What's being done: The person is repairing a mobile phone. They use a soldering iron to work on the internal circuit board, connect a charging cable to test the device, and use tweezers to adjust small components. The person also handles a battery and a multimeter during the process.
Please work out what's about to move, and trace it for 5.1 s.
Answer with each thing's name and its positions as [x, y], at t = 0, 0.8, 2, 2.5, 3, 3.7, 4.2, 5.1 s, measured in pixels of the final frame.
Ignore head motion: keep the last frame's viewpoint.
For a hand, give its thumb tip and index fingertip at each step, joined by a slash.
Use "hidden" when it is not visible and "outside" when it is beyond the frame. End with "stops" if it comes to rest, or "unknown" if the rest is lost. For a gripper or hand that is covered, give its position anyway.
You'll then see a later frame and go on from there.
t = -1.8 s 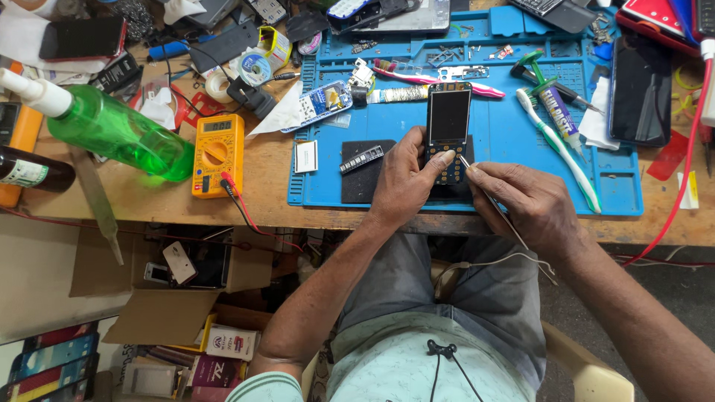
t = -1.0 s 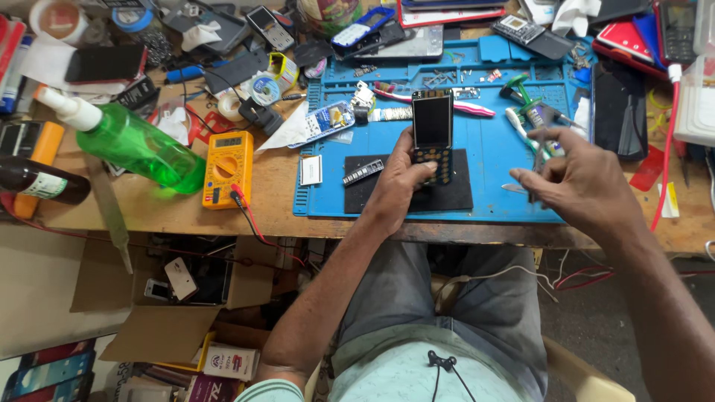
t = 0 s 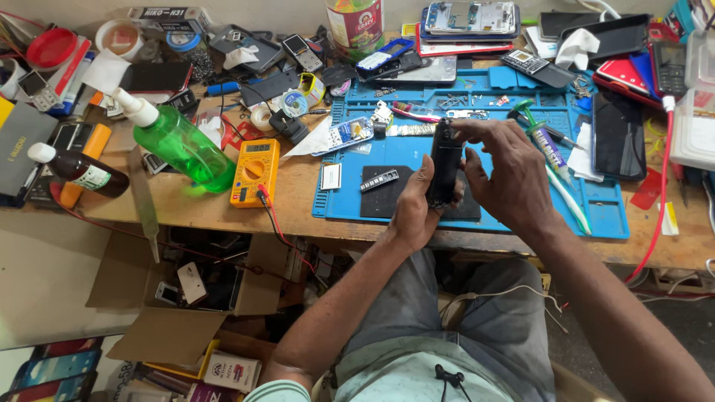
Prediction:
opened keypad phone with exposed circuit board: [445, 165] [445, 154] [459, 193] [462, 198] [453, 200] [457, 200] [466, 195] [459, 195]
small phone LCD screen: hidden hidden [438, 191] [442, 195] [440, 199] [445, 201] [453, 197] [441, 200]
black phone battery: hidden [465, 184] [503, 157] stops
left hand: [422, 156]/[460, 165] [431, 156]/[458, 160] [439, 205]/[441, 179] [440, 216]/[442, 193] [443, 218]/[444, 193] [444, 215]/[442, 196] [450, 214]/[452, 185] [437, 218]/[444, 184]
right hand: [472, 154]/[461, 125] [485, 182]/[484, 158] [483, 207]/[481, 175] [491, 210]/[491, 194] [471, 208]/[480, 207] [523, 227]/[517, 205] outside [566, 284]/[576, 274]

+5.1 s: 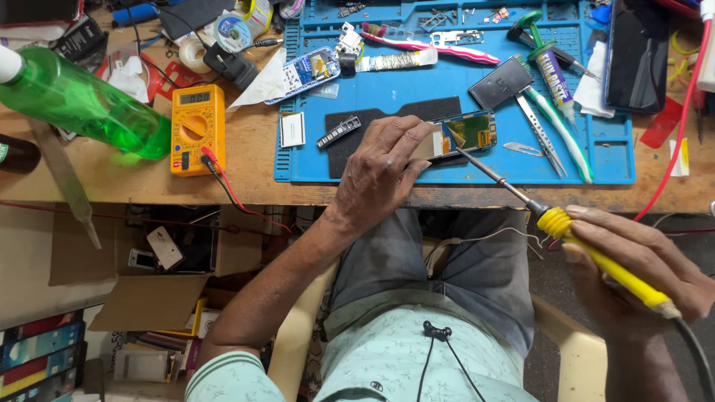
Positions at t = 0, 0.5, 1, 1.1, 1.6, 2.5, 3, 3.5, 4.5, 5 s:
yellow soldering iron: [587, 248] [567, 235] [555, 234] [555, 232] [554, 232] [545, 236] stops
right hand: [573, 236]/[586, 224] [546, 224]/[558, 210] [533, 226]/[545, 207] [534, 223]/[546, 204] [532, 219]/[545, 202] [525, 223]/[538, 208] [520, 228]/[535, 208] stops

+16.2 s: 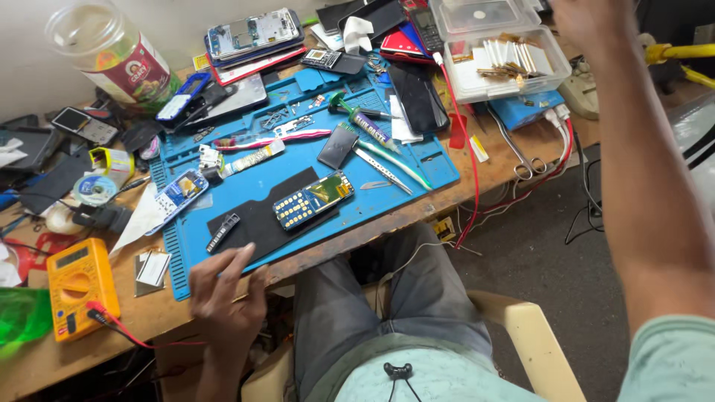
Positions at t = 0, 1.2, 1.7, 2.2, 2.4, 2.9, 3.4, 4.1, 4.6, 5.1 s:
translucent plastic box with lid: [503, 61] [469, 73] [496, 67] [491, 66] [498, 60] [494, 54] [506, 41] outside outside outside
red charging cable: [466, 140] [466, 140] [466, 140] [466, 140] [466, 140] [466, 140] [466, 140] [466, 140] [466, 140] [480, 147]
left hand: [263, 264]/[248, 248] [286, 252]/[264, 233] unknown
right hand: [526, 14]/outside [498, 94]/[507, 62] [507, 106]/[508, 64] [524, 102]/[523, 56] [531, 102]/[521, 57] [533, 84]/[517, 60] [521, 65]/[514, 35] outside outside [420, 51]/[441, 21]

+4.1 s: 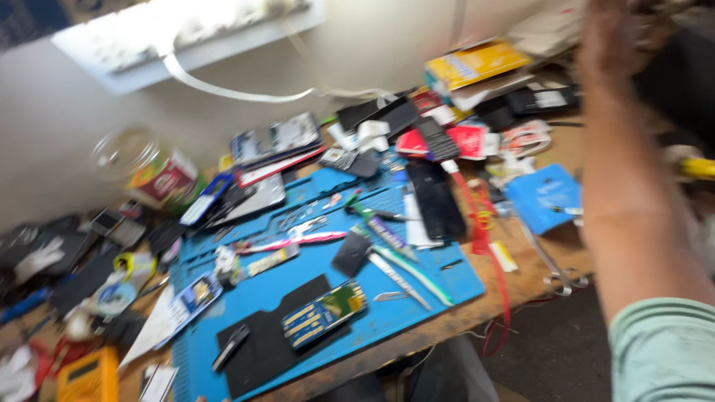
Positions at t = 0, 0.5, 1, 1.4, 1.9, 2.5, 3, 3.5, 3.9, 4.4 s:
translucent plastic box with lid: [553, 28] [549, 46] [544, 70] hidden hidden hidden hidden hidden hidden hidden
black keypad phone: [436, 138] [436, 138] [438, 137] [497, 195] [500, 316] [480, 334] [458, 341] [448, 334] [447, 321] [448, 329]
red charging cable: [492, 251] [492, 251] [495, 259] [496, 328] outside outside outside outside [459, 399] outside
left hand: [265, 386]/[253, 357] [234, 378]/[213, 354] outside/[203, 380] outside outside/[240, 389] outside/[281, 379] [451, 397]/[436, 298] [446, 386]/[429, 296] [442, 373]/[413, 282] [437, 329]/[444, 312]
right hand: [574, 39]/[582, 27] [510, 49]/[531, 41] [433, 152]/[455, 123] [487, 214]/[495, 206] [522, 337]/[491, 283] [500, 352]/[473, 292] [476, 361]/[459, 297] [473, 356]/[449, 302] [468, 340]/[452, 301] [467, 342]/[457, 307]

